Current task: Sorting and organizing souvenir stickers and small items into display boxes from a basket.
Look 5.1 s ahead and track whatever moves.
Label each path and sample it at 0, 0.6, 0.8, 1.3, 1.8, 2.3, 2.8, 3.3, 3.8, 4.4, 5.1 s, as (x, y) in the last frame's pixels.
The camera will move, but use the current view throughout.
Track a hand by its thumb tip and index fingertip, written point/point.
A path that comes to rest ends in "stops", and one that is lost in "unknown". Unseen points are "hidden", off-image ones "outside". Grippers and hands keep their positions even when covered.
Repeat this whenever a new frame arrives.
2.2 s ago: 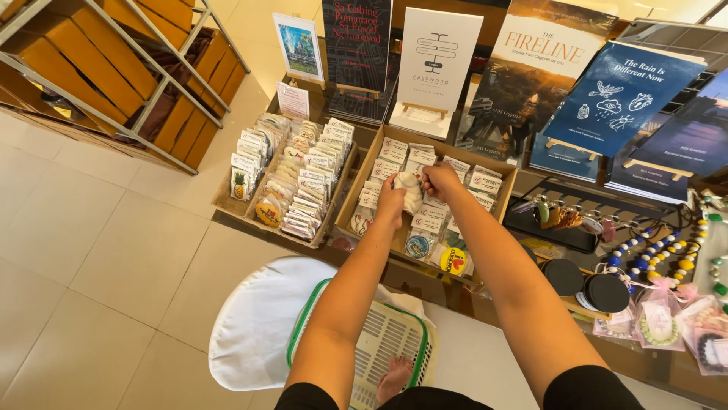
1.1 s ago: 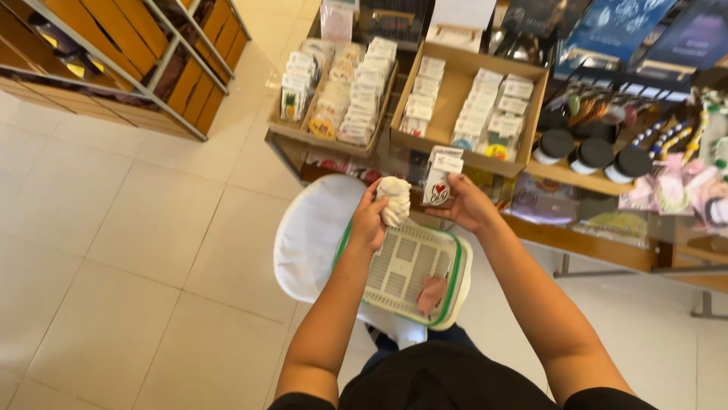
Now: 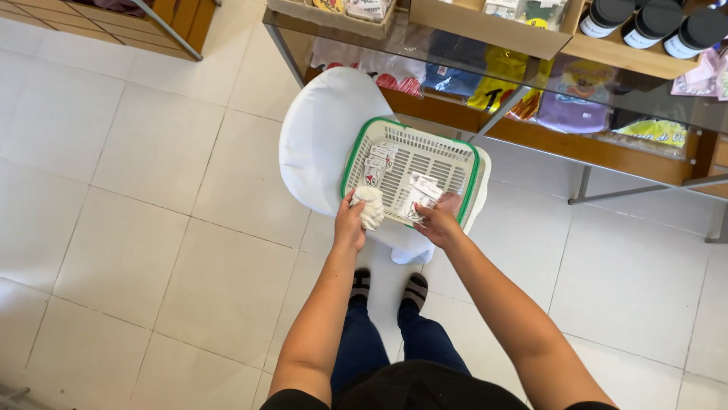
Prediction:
crumpled white cloth: (369, 206) (352, 203) (354, 201) (356, 207) (367, 223) (428, 223) (459, 220) (459, 135) (434, 66) (443, 17) outside
pink cloth: (449, 204) (449, 204) (449, 204) (449, 204) (433, 204) (460, 238) (549, 249) (541, 179) (498, 90) (521, 35) outside
small stack of heart sticker packets: (420, 197) (386, 193) (379, 190) stops
left hand: (362, 201)/(353, 188) (349, 202)/(344, 191) (353, 202)/(349, 191) (355, 208)/(352, 196) (365, 220)/(363, 207) (419, 214)/(414, 193) (443, 203)/(433, 182) (447, 122)/(435, 111) (423, 71)/(411, 61) (430, 47)/(430, 39) (479, 18)/(482, 12)
right hand: (417, 204)/(423, 201) (383, 198)/(393, 196) (378, 199)/(385, 197) (413, 200)/(414, 192) (430, 216)/(434, 210) (468, 234)/(465, 236) (545, 255)/(560, 245) (541, 191)/(557, 182) (502, 113)/(515, 105) (522, 75)/(534, 68) (548, 39)/(556, 33)

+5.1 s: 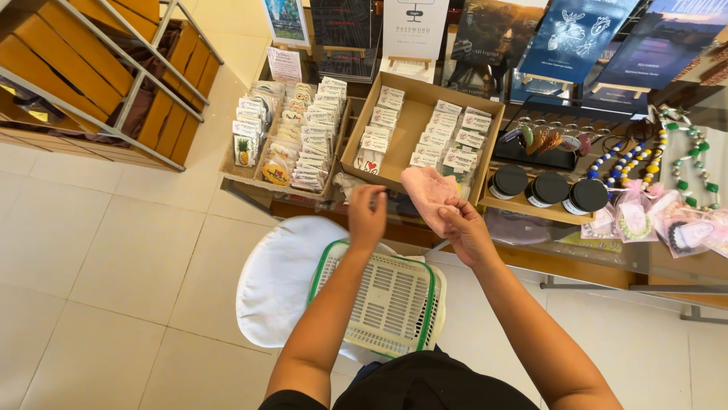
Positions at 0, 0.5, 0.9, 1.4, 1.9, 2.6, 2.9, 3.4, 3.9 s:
pink cloth: (430, 196) (429, 161) (441, 158) (426, 160) (418, 99) (418, 100) (423, 87) (407, 137) (402, 150)
left hand: (383, 194)/(385, 189) (410, 190)/(411, 157) (430, 190)/(438, 181) (427, 169)/(420, 140) (413, 113)/(411, 104) (407, 113)/(415, 100) (414, 94)/(415, 90) (406, 136)/(400, 134) (397, 148)/(396, 142)
right hand: (441, 211)/(448, 203) (433, 175)/(432, 173) (443, 165)/(438, 164) (427, 157)/(439, 150) (443, 154)/(451, 142) (444, 156)/(450, 144) (447, 155)/(453, 142) (447, 153)/(453, 142) (432, 142)/(430, 142)

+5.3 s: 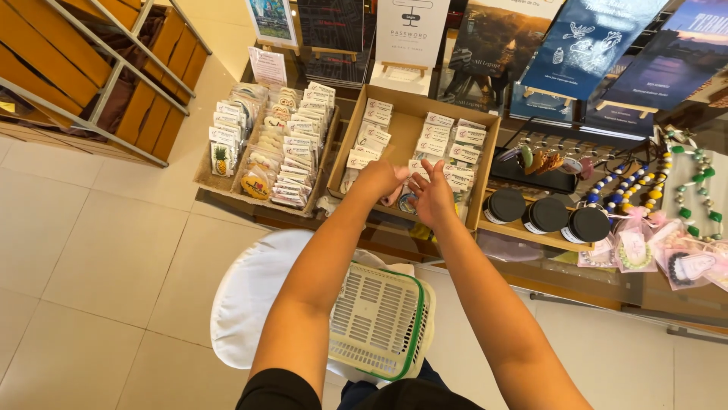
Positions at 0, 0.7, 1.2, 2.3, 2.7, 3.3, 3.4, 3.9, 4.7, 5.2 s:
pink cloth: (397, 182) (387, 194) (397, 196) (451, 225) (400, 202) (342, 146) (349, 123) (343, 157) (345, 317) (341, 391)
left hand: (407, 182)/(397, 180) (378, 190)/(378, 185) (389, 213)/(402, 205) (438, 249)/(453, 223) (395, 229)/(404, 197) (346, 172)/(345, 142) (349, 144)/(350, 118) (340, 175)/(343, 157) (332, 342)/(343, 316) outside/(336, 404)
right hand: (448, 159)/(427, 158) (463, 201)/(435, 197) (466, 200)/(442, 197) (496, 231)/(476, 227) (475, 224)/(451, 222) (420, 198)/(400, 200) (419, 200)/(399, 200) (407, 217)/(386, 219) (372, 316)/(365, 304) (346, 407)/(355, 375)

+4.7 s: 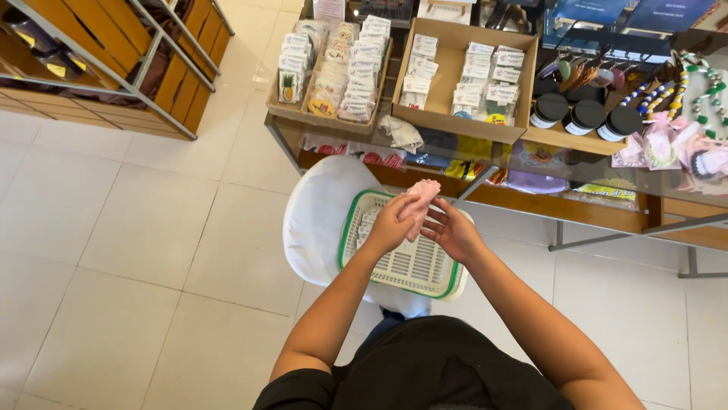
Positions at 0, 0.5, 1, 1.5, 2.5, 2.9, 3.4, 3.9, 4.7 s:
crumpled white cloth: (402, 133) (402, 133) (402, 133) (402, 133) (402, 133) (402, 133) (397, 165) (375, 249) (338, 265)
pink cloth: (419, 203) (420, 261) (413, 284) (411, 271) (408, 263) (404, 269) (412, 274) stops
left hand: (411, 222)/(420, 198) (419, 298)/(424, 265) (413, 317)/(412, 287) (387, 293)/(391, 280) (407, 265)/(407, 258) (396, 177)/(388, 161) (398, 170)/(395, 172) (367, 256)/(360, 243) (343, 270)/(335, 256)
right hand: (443, 199)/(431, 199) (430, 273)/(428, 259) (409, 299)/(419, 282) (408, 276)/(422, 265) (419, 271)/(411, 264) (417, 266)/(411, 260) (423, 231)/(420, 229) (380, 239)/(383, 237) (374, 272)/(376, 266)

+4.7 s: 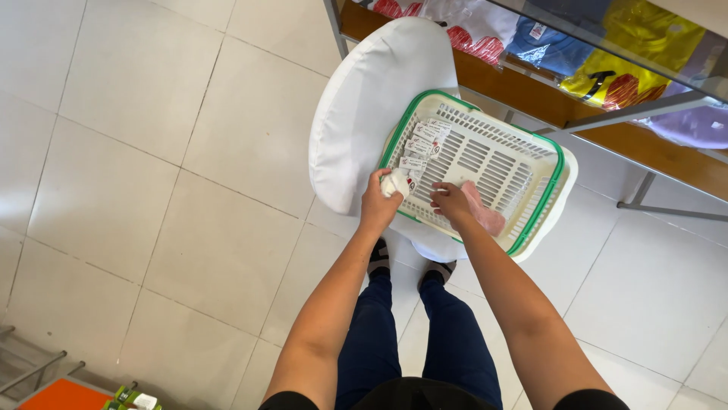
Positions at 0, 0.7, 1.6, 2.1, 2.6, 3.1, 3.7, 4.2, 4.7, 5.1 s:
crumpled white cloth: (395, 183) (381, 179) (471, 245) outside outside outside outside outside outside outside
I love CdO sticker packet: (409, 175) (403, 168) (564, 306) (658, 358) (720, 404) outside outside outside outside outside
left hand: (399, 191)/(390, 168) (383, 192)/(379, 171) (449, 224)/(449, 187) (553, 252)/(597, 226) (640, 327)/(695, 322) outside outside outside (677, 290)/outside (712, 237)/outside
right hand: (430, 195)/(433, 186) (404, 176)/(411, 170) (530, 223)/(524, 213) (605, 240)/(589, 232) (653, 266)/(624, 251) (702, 277)/(673, 264) outside (724, 255)/(694, 245) (720, 207)/(695, 194) (718, 151)/(688, 148)

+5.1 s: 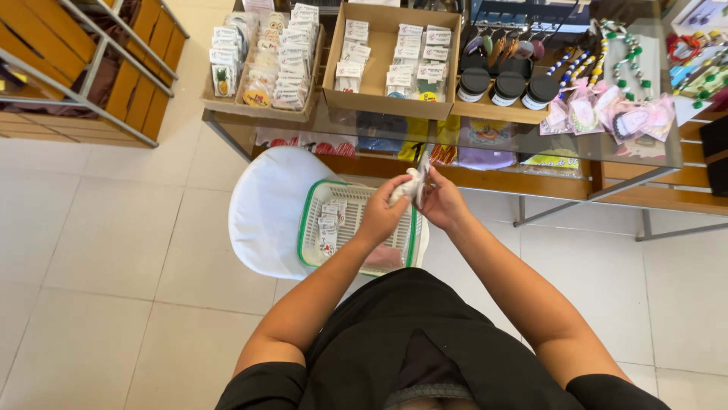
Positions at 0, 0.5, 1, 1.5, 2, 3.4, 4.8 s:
crumpled white cloth: (404, 188) (388, 156) (385, 146) (389, 174) (379, 182) (360, 174) hidden
I love CdO sticker packet: (423, 178) (418, 173) (407, 172) (413, 161) (404, 163) (378, 148) (390, 50)
left hand: (406, 201)/(412, 177) (379, 172)/(393, 155) (375, 169)/(390, 151) (381, 188)/(396, 169) (385, 181)/(384, 168) (370, 170)/(375, 167) (381, 68)/(385, 66)
right hand: (434, 167)/(425, 169) (443, 145)/(400, 150) (429, 146)/(394, 151) (427, 134)/(398, 146) (407, 152)/(410, 146) (384, 134)/(383, 131) (397, 46)/(400, 44)

